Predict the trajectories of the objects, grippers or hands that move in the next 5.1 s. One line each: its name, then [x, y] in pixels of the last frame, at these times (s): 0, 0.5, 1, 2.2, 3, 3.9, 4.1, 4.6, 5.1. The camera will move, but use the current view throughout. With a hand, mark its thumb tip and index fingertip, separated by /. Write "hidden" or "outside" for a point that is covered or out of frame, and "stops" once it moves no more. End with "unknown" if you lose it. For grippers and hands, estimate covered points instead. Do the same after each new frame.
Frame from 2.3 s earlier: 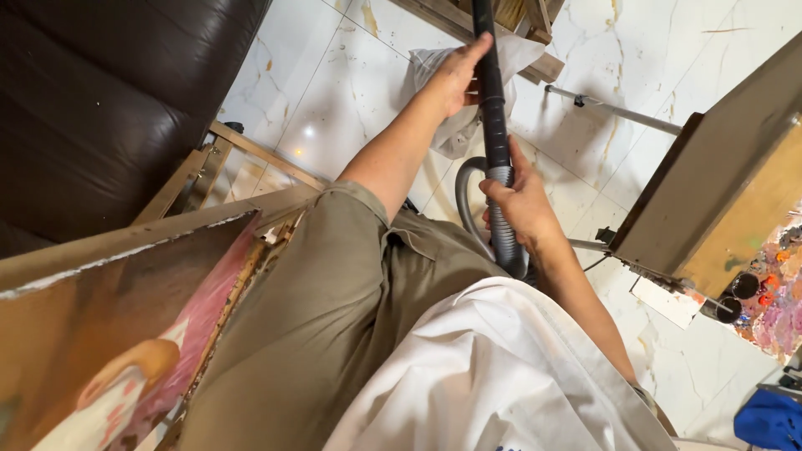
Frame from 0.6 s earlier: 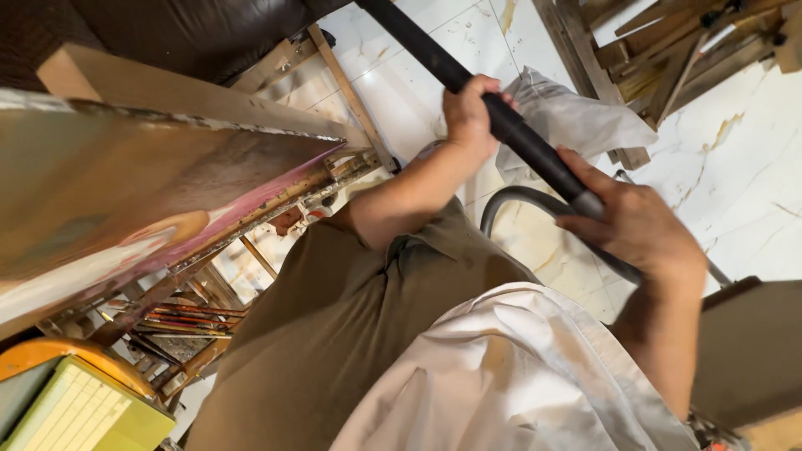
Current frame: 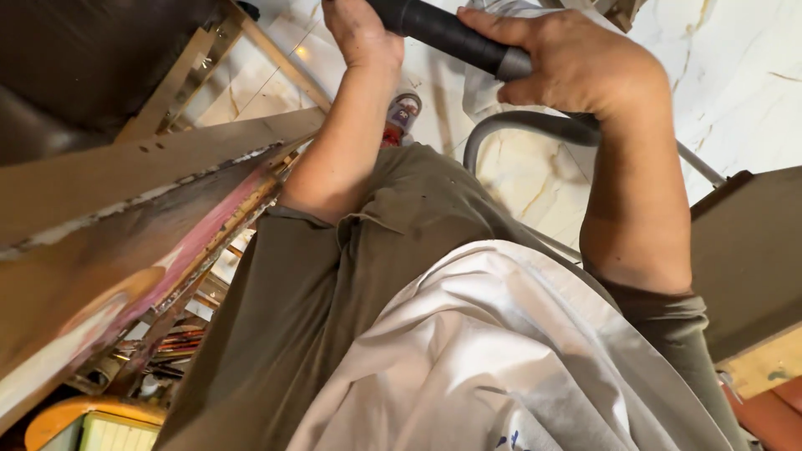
black vacuum wand with grey hose: [420, 23] [429, 64] outside outside outside [174, 19] [177, 37] [180, 30] [181, 50]
right hand: [503, 106]/[465, 13] [516, 155]/[491, 72] [536, 53]/outside outside outside [360, 54]/[300, 4] [349, 74]/[296, 14] [360, 67]/[315, 15] [355, 91]/[311, 45]

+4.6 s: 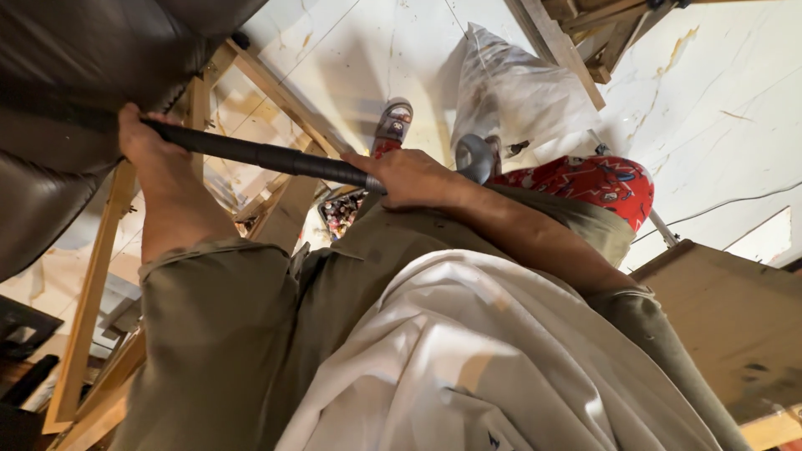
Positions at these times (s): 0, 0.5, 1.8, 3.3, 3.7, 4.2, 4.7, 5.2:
black vacuum wand with grey hose: [207, 143] [207, 159] [231, 131] [195, 184] [149, 243] [85, 314] [99, 307] [153, 243]
left hand: [127, 106]/[144, 121] [139, 120]/[152, 132] [420, 144]/[411, 157] [401, 200]/[370, 224] [380, 230]/[332, 261] [380, 239]/[326, 267] [380, 253]/[322, 270] [426, 277]/[364, 282]
right hand: [390, 204]/[348, 153] [385, 223]/[343, 176] [385, 169]/[369, 160] [240, 211]/[189, 250] [292, 228]/[263, 255] [204, 196]/[165, 187] [186, 208]/[216, 194] [194, 215]/[207, 206]

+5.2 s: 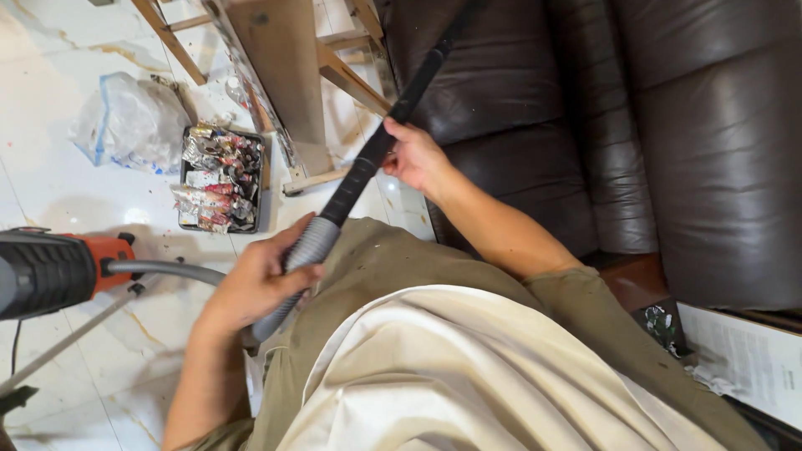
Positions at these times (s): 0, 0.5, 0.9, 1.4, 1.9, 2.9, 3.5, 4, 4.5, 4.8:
black vacuum wand with grey hose: [403, 110] [401, 137] [415, 127] [411, 119] [412, 116] [374, 150] [377, 105] [350, 130] [324, 183] [351, 199]
left hand: [320, 275]/[313, 219] [339, 338]/[310, 259] [366, 284]/[346, 220] [342, 286]/[331, 216] [338, 270]/[332, 207] [239, 331]/[243, 255] [275, 220]/[266, 160] [258, 238]/[247, 202] [224, 325]/[214, 264] [280, 344]/[261, 281]
right hand: [386, 119]/[385, 127] [369, 161]/[363, 174] [391, 132]/[385, 145] [386, 130]/[380, 141] [390, 126]/[384, 137] [345, 164]/[335, 178] [410, 118]/[416, 93] [382, 141]/[372, 102] [357, 175]/[344, 151] [389, 176]/[378, 158]

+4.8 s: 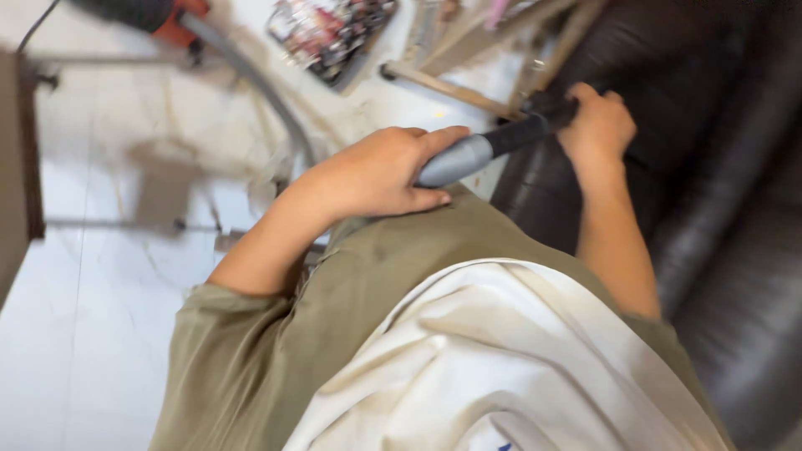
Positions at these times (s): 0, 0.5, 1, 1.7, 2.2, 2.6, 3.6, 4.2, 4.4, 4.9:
black vacuum wand with grey hose: [558, 115] [548, 109] [598, 90] [539, 106] [546, 54] [528, 84] [491, 108] [486, 98] [492, 100] [484, 108]
left hand: [441, 202]/[460, 130] [316, 194]/[310, 158] [361, 185]/[338, 166] [286, 179]/[263, 162] [261, 126]/[237, 98] [437, 145]/[463, 43] [430, 168]/[453, 106] [423, 152]/[438, 98] [414, 166]/[425, 109] [405, 177]/[416, 119]
right hand: [561, 121]/[568, 97] [556, 112]/[564, 93] [607, 96]/[614, 77] [544, 114]/[556, 89] [555, 72]/[568, 43] [525, 94]/[533, 65] [466, 125]/[470, 105] [458, 113]/[459, 95] [448, 121]/[450, 103] [449, 131]/[460, 111]

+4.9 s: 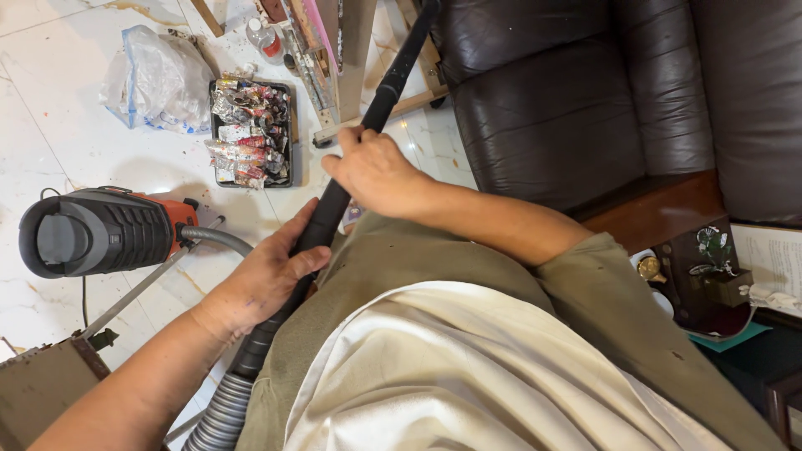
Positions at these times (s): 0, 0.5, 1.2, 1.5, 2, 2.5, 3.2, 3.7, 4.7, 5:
black vacuum wand with grey hose: [353, 157] [375, 176] [383, 185] [388, 182] [391, 173] [392, 179] [374, 175] [363, 158] [336, 94] [353, 118]
left hand: [328, 253]/[314, 203] [337, 292]/[325, 236] [352, 303]/[338, 251] [353, 302]/[341, 257] [342, 312]/[335, 275] [347, 320]/[339, 281] [330, 319]/[313, 251] [247, 397]/[226, 304] [146, 409]/[62, 375] [173, 420]/[80, 392]
right hand: [348, 187]/[343, 168] [361, 200]/[360, 191] [368, 208]/[369, 202] [368, 216]/[367, 209] [365, 231]/[360, 232] [366, 245]/[365, 249] [354, 215]/[352, 213] [363, 171]/[352, 169] [379, 84]/[345, 70] [384, 106]/[354, 100]

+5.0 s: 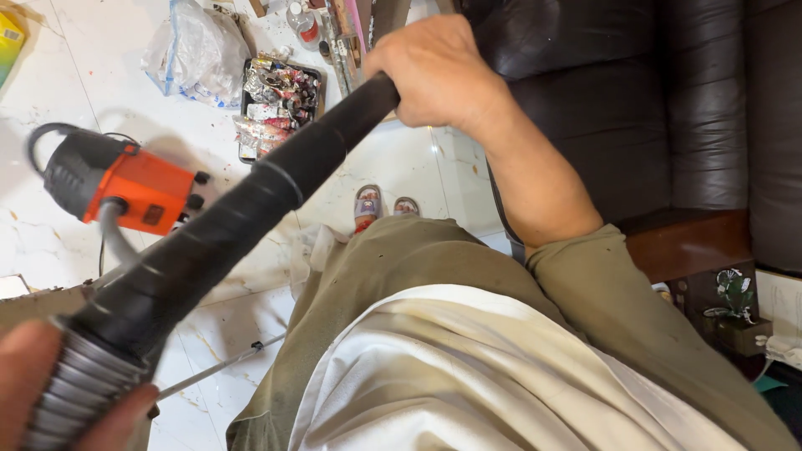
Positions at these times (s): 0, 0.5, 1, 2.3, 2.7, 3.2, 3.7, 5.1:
black vacuum wand with grey hose: [370, 103] [315, 131] [395, 76] [359, 204] [379, 175] [382, 174] [418, 135] [445, 137]
orange and black vacuum canister: [119, 183] [184, 179] stops
left hand: [152, 372]/[67, 328] [133, 355]/[62, 310] [97, 411]/[6, 388] [169, 415]/[218, 368] [206, 346]/[212, 330] [362, 233]/[346, 225] [356, 243]/[340, 242] [346, 250]/[336, 246]
right hand: [404, 96]/[374, 87] [384, 103]/[373, 90] [407, 98]/[394, 80] [384, 195]/[370, 188] [371, 200]/[361, 198] [375, 204]/[357, 190] [399, 160]/[414, 156] [430, 142]/[431, 145]

